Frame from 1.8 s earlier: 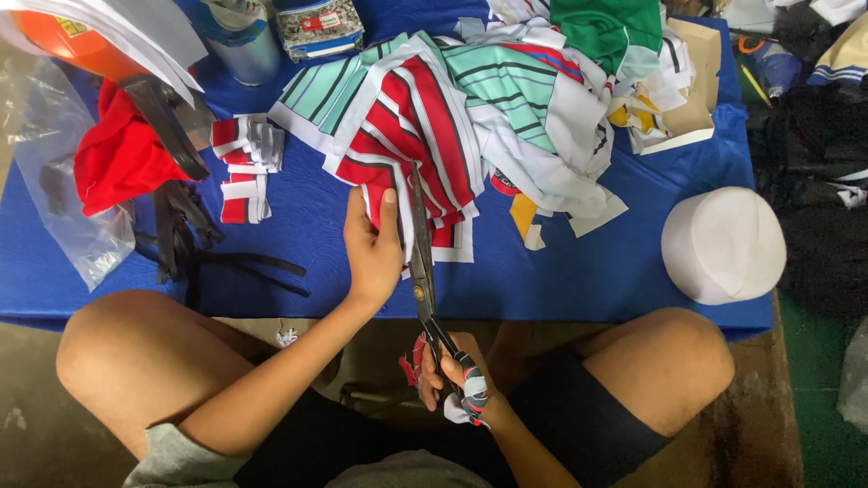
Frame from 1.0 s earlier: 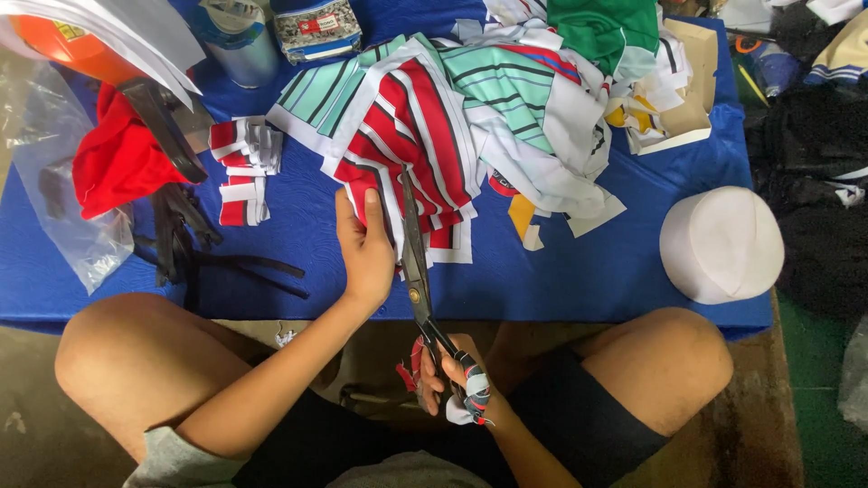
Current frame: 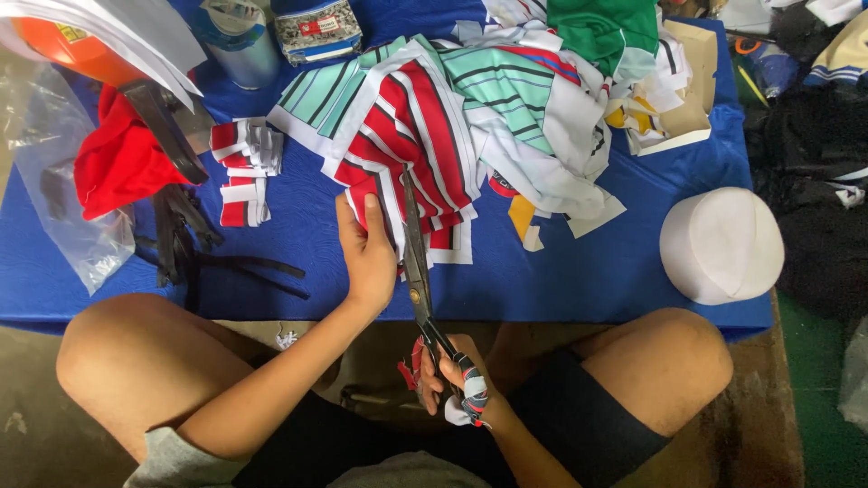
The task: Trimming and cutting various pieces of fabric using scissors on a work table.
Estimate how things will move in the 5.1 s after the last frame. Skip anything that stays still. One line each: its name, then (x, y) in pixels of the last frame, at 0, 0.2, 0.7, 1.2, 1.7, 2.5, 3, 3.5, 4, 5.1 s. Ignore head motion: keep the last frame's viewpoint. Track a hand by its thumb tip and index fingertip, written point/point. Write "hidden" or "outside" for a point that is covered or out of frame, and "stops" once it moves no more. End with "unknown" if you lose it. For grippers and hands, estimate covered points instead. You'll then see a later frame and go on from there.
red fabric with white and black stripes: (403, 148) (403, 148) (401, 148) (400, 148) (399, 149) (397, 151) (395, 152) (395, 153) (392, 157) (401, 175)
left hand: (367, 200)/(375, 195) (364, 199)/(375, 199) (361, 196)/(372, 197) (359, 194)/(369, 200) (358, 196)/(370, 200) (361, 196)/(371, 198) (364, 197)/(374, 191) (362, 195)/(372, 188) (365, 195)/(378, 201) (389, 208)/(396, 196)
right hand: (444, 370)/(429, 377) (441, 368)/(428, 377) (441, 370)/(428, 376) (440, 366)/(427, 376) (435, 364)/(432, 380) (416, 357)/(426, 373) (420, 362)/(437, 379) (415, 355)/(427, 379) (436, 362)/(438, 382) (450, 360)/(431, 371)

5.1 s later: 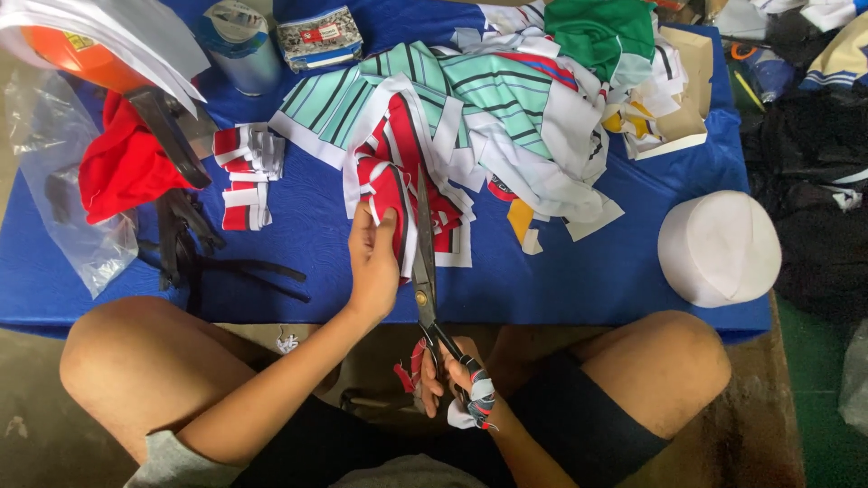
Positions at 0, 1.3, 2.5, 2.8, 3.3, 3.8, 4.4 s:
left hand: (389, 212)/(395, 200) (376, 196)/(388, 182) (391, 209)/(397, 219) (390, 208)/(398, 216) (391, 207)/(399, 212) (390, 207)/(396, 213) (373, 177)/(387, 177)

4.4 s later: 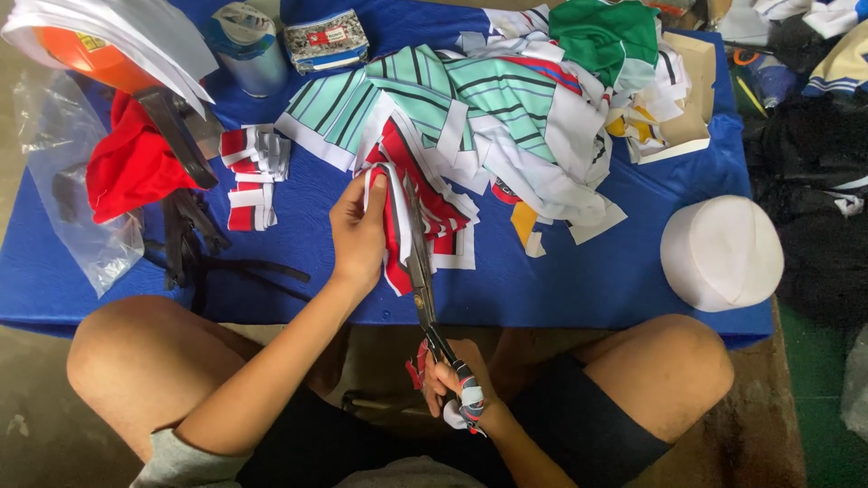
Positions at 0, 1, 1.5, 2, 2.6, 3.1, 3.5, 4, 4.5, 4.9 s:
left hand: (379, 178)/(393, 179) (368, 188)/(386, 183) (362, 188)/(381, 183) (360, 188)/(381, 184) (358, 188)/(380, 184) (376, 188)/(382, 187) (379, 197)/(394, 196) (386, 208)/(396, 187) stops
right hand: (450, 363)/(435, 382) (449, 377)/(431, 383) (452, 377)/(434, 383) (453, 372)/(434, 383) (425, 366)/(438, 384) (422, 367)/(432, 383) (451, 379)/(433, 387) (451, 373)/(435, 381) (446, 362)/(436, 379) (432, 361)/(440, 382)

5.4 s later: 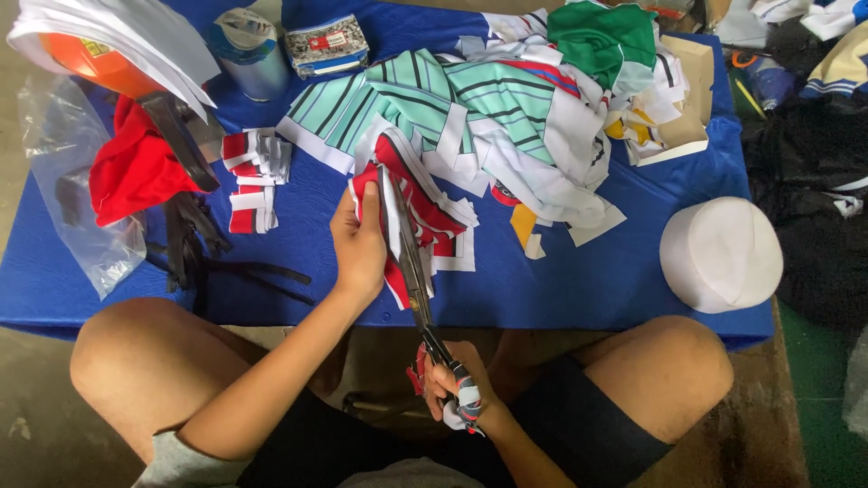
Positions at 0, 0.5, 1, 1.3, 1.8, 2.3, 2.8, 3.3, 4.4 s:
left hand: (370, 186)/(385, 182) (373, 206)/(393, 192) (370, 207)/(393, 196) (369, 207)/(393, 197) (369, 207)/(390, 192) (376, 198)/(388, 200) (379, 204)/(388, 186) (380, 195)/(391, 193) (381, 207)/(403, 212)
right hand: (420, 370)/(435, 384) (437, 375)/(431, 381) (436, 369)/(432, 381) (430, 367)/(437, 383) (419, 365)/(439, 387) (452, 371)/(452, 391) (438, 375)/(432, 381) (441, 376)/(433, 382) (452, 375)/(436, 383)

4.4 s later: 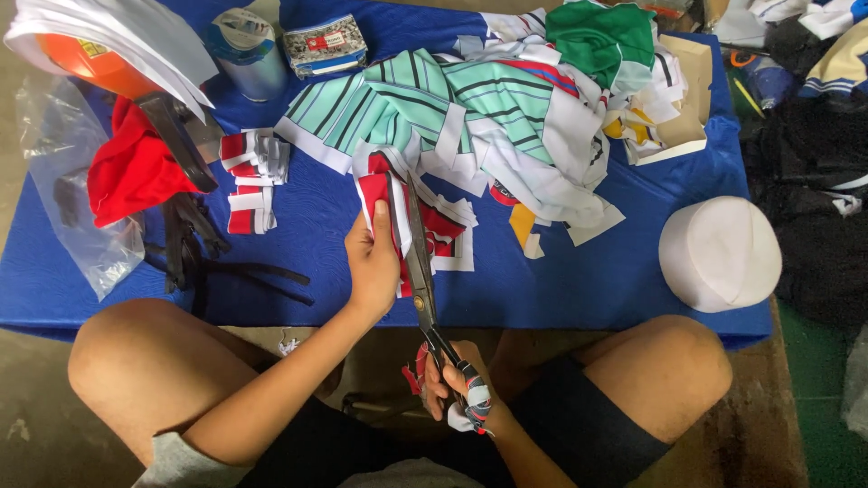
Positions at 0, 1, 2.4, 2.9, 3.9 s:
large black scissors with cloth-wrapped handles: (423, 304) (419, 304) (421, 303) (460, 326) (501, 179)
red fabric with white and black stripes: (395, 214) (399, 219) (394, 217) (381, 208) (414, 263)
left hand: (379, 207)/(401, 212) (379, 191)/(387, 202) (368, 207)/(390, 200) (305, 158)/(320, 148) (433, 253)/(425, 254)
right hand: (451, 375)/(435, 383) (423, 369)/(430, 381) (432, 364)/(442, 387) (501, 413)/(470, 433) (466, 240)/(482, 239)

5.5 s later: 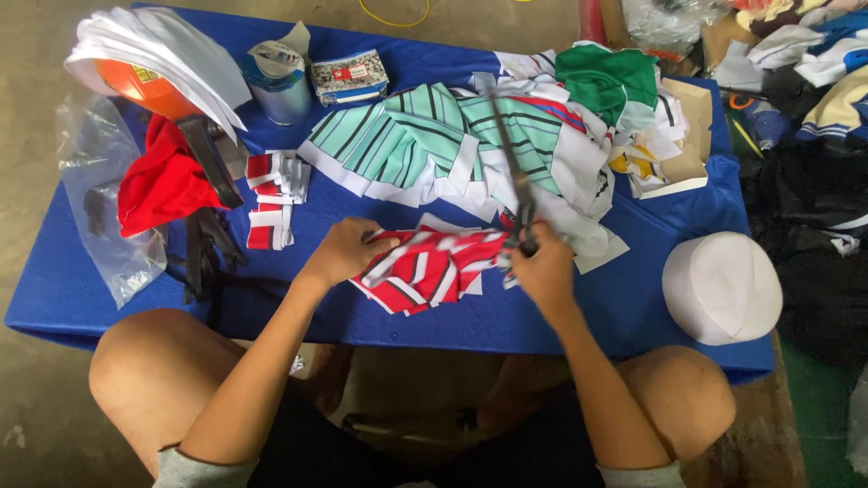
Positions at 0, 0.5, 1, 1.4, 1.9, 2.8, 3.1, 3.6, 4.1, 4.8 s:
large black scissors with cloth-wrapped handles: (522, 192) (524, 207) (473, 236) (436, 296) (433, 352) (441, 331) (437, 335) (438, 338) (443, 329) (431, 349)
red fabric with white and black stripes: (427, 267) (436, 265) (432, 255) (421, 249) (419, 244) (421, 249) (421, 246) (427, 265) stops
left hand: (399, 250)/(390, 251) (422, 247)/(406, 246) (400, 208)/(404, 214) (378, 187)/(385, 202) (371, 183)/(379, 193) (396, 208)/(376, 186) (408, 218)/(382, 186) (418, 230)/(404, 195) (414, 239)/(398, 197) (403, 209)/(412, 209)
right hand: (515, 249)/(521, 242) (495, 250)/(501, 253) (455, 282)/(467, 288) (465, 354)/(459, 374) (481, 420)/(457, 434) (483, 400)/(452, 412) (479, 408)/(448, 416) (483, 415)/(451, 422) (481, 395)/(449, 411) (486, 421)/(446, 432)

